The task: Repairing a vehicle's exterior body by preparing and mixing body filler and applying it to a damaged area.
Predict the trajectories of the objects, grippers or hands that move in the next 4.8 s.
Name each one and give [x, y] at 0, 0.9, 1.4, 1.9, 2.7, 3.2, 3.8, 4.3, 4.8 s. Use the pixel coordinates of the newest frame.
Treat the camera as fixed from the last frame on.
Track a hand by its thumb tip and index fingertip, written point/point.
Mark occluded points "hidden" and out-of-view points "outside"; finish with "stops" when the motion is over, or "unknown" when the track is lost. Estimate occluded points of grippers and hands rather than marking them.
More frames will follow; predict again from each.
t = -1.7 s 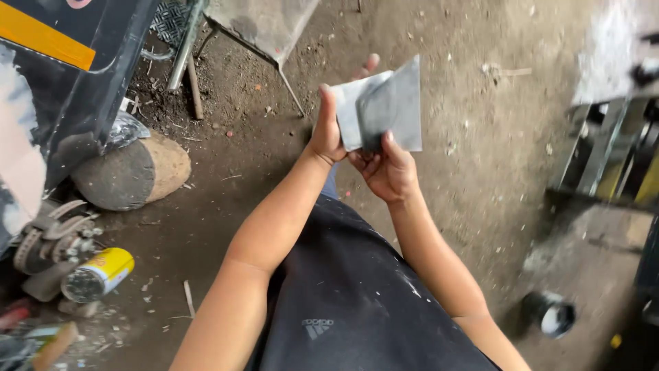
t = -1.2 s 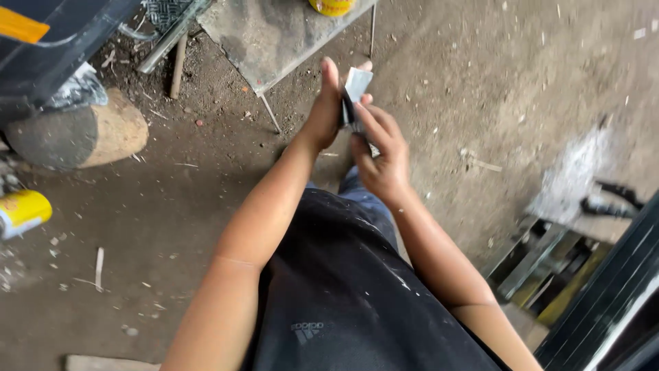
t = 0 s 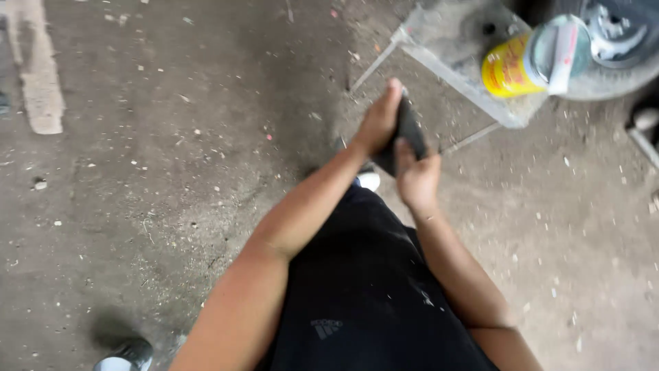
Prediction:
wide metal putty scraper: hidden [398, 143] [482, 175] [497, 138] [603, 90] [515, 111] [561, 107] [536, 97] [501, 87]
smaller metal putty scraper: [410, 132] [444, 146] [510, 161] [589, 63] [601, 117] [562, 67] [581, 46] [600, 13] [620, 26]
left hand: [393, 87]/[404, 106] [380, 117]/[394, 114] [509, 114]/[504, 104] [498, 142]/[498, 131] [615, 72]/[607, 67] [549, 99]/[532, 90] [450, 123]/[438, 118] [513, 95]/[550, 80] [490, 104]/[483, 98]
right hand: [402, 142]/[404, 138] [444, 159]/[446, 139] [503, 168]/[494, 156] [598, 68]/[620, 47] [593, 102]/[585, 95] [587, 79]/[562, 74] [606, 52]/[576, 56] [626, 26]/[613, 29] [656, 6]/outside

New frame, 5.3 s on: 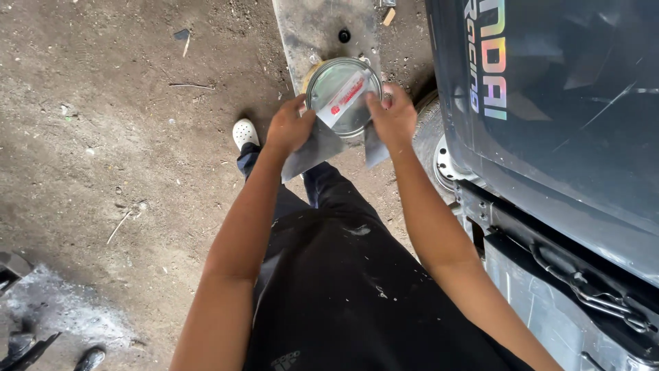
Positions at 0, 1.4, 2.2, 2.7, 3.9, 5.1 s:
wide metal putty scraper: [310, 150] [341, 150] [349, 147] [322, 76] [260, 144] [272, 115]
smaller metal putty scraper: [376, 146] [363, 162] [378, 147] [389, 98] [406, 67] [362, 105]
round metal can lid: [343, 97] [345, 91] [360, 100] [353, 13] [300, 22] [300, 22]
white and red hardener tube: [344, 98] [373, 105] [387, 103] [390, 31] [323, 29] [323, 29]
left hand: [311, 111]/[301, 95] [336, 111]/[332, 107] [344, 116]/[335, 96] [310, 16]/[308, 7] [265, 122]/[276, 124] [255, 114]/[262, 104]
right hand: [371, 95]/[384, 90] [367, 111]/[380, 107] [380, 115]/[387, 105] [390, 43]/[397, 37] [419, 70]/[420, 53] [368, 117]/[369, 102]

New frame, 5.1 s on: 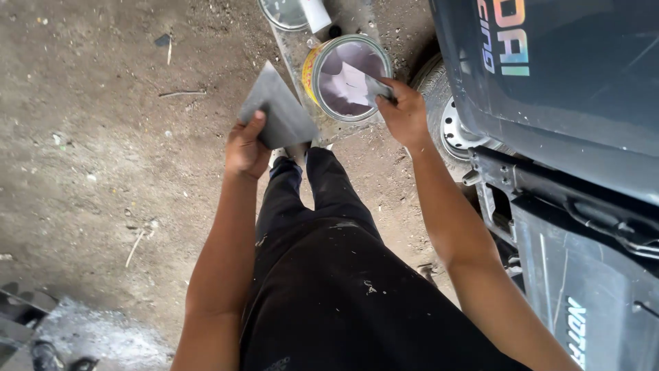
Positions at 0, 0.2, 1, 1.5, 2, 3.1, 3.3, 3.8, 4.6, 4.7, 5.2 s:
wide metal putty scraper: [276, 111] [276, 95] [357, 92] [340, 111] [323, 127] [354, 124] [341, 120] [263, 118] [268, 93] [281, 86] [386, 129]
smaller metal putty scraper: [369, 86] [384, 91] [401, 149] [381, 134] [396, 110] [418, 142] [400, 148] [359, 80] [378, 91] [390, 99] [424, 163]
left hand: [259, 114]/[263, 102] [257, 97]/[265, 84] [337, 78]/[346, 70] [318, 111]/[324, 97] [295, 121]/[302, 103] [318, 111]/[329, 97] [310, 113]/[317, 101] [211, 116]/[242, 96] [226, 98]/[254, 69] [241, 79]/[266, 59] [359, 99]/[388, 92]
right hand: [377, 97]/[376, 81] [394, 107]/[395, 91] [404, 176]/[410, 178] [376, 154]/[386, 156] [406, 138]/[398, 135] [409, 173]/[441, 144] [396, 175]/[407, 142] [370, 87]/[362, 66] [388, 101]/[380, 83] [398, 111]/[392, 94] [418, 198]/[426, 196]

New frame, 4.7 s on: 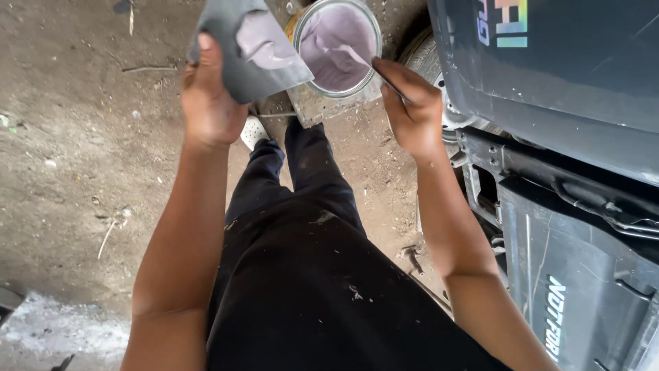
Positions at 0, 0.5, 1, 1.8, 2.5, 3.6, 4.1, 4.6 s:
wide metal putty scraper: [250, 52] [371, 104] [331, 117] [357, 123] [325, 176] outside outside outside
smaller metal putty scraper: [375, 70] [413, 142] [381, 116] [439, 184] [418, 184] outside outside outside
left hand: [199, 41]/[231, 19] [339, 67]/[373, 61] [302, 91]/[318, 74] [312, 98]/[338, 77] [275, 161]/[298, 140] outside outside outside
right hand: [384, 85]/[378, 64] [406, 181]/[415, 179] [366, 145]/[375, 142] [425, 209]/[469, 199] [444, 206]/[440, 165] [246, 150]/[252, 156] outside outside

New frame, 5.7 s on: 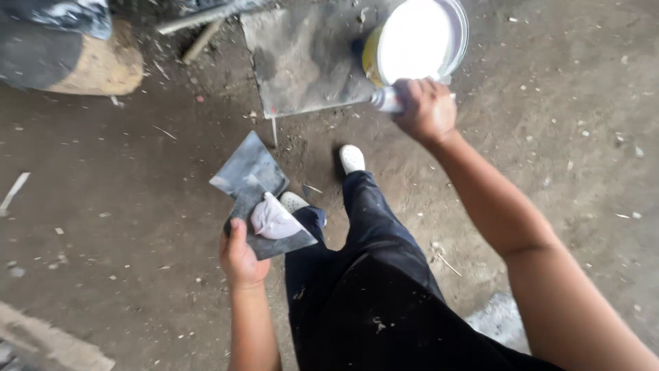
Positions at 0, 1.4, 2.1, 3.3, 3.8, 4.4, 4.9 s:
wide metal putty scraper: [268, 222] [323, 174] [276, 207] [408, 201] [406, 198] [397, 200] [393, 198]
smaller metal putty scraper: [248, 165] [287, 115] [218, 164] [384, 143] [384, 141] [381, 146] [379, 150]
round metal can lid: [420, 39] [430, 22] [419, 87] stops
white and red hardener tube: [393, 99] [417, 46] [396, 104] [462, 144] [455, 137] [446, 135] [439, 133]
left hand: [238, 218]/[247, 200] [285, 178]/[288, 158] [230, 216]/[239, 195] [371, 190]/[390, 168] [371, 187]/[386, 167] [374, 186]/[386, 172] [372, 184]/[378, 163]
right hand: [397, 95]/[400, 86] [408, 69]/[423, 31] [402, 89]/[381, 96] [450, 162]/[451, 141] [442, 158]/[446, 139] [435, 152]/[439, 135] [428, 148]/[433, 130]

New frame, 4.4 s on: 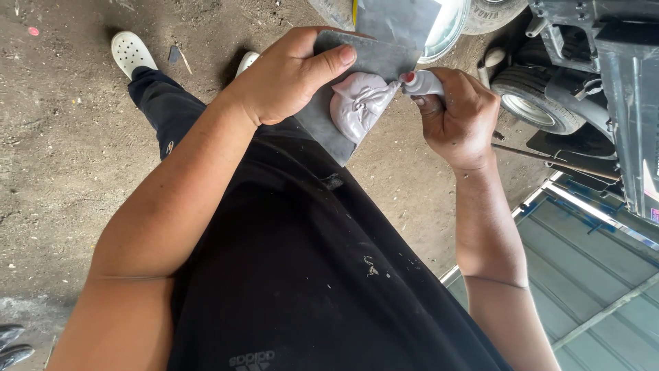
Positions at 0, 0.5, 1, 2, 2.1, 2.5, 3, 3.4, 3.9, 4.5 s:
wide metal putty scraper: [353, 95] [354, 88] [356, 87] [356, 88] [356, 86] [356, 88] [355, 67] [323, 57] [341, 72] [327, 84]
smaller metal putty scraper: [396, 21] [392, 22] [397, 6] [397, 3] [398, 4] [398, 2] outside outside outside [425, 24]
white and red hardener tube: [423, 82] [417, 77] [418, 79] [420, 78] [421, 77] [421, 74] [425, 57] [426, 33] hidden hidden
left hand: [355, 54]/[362, 61] [358, 48]/[367, 41] [362, 51]/[359, 61] [360, 48]/[361, 52] [358, 49]/[356, 55] [359, 51]/[366, 51] [354, 34]/[367, 21] [307, 20]/[325, 5] [321, 24]/[347, 13] [315, 5]/[338, 17]
right hand: [411, 85]/[425, 74] [407, 77]/[421, 66] [409, 80]/[424, 69] [412, 77]/[427, 70] [412, 75]/[427, 68] [411, 77]/[426, 63] [427, 54]/[426, 51] outside [474, 19]/outside [477, 75]/[449, 14]

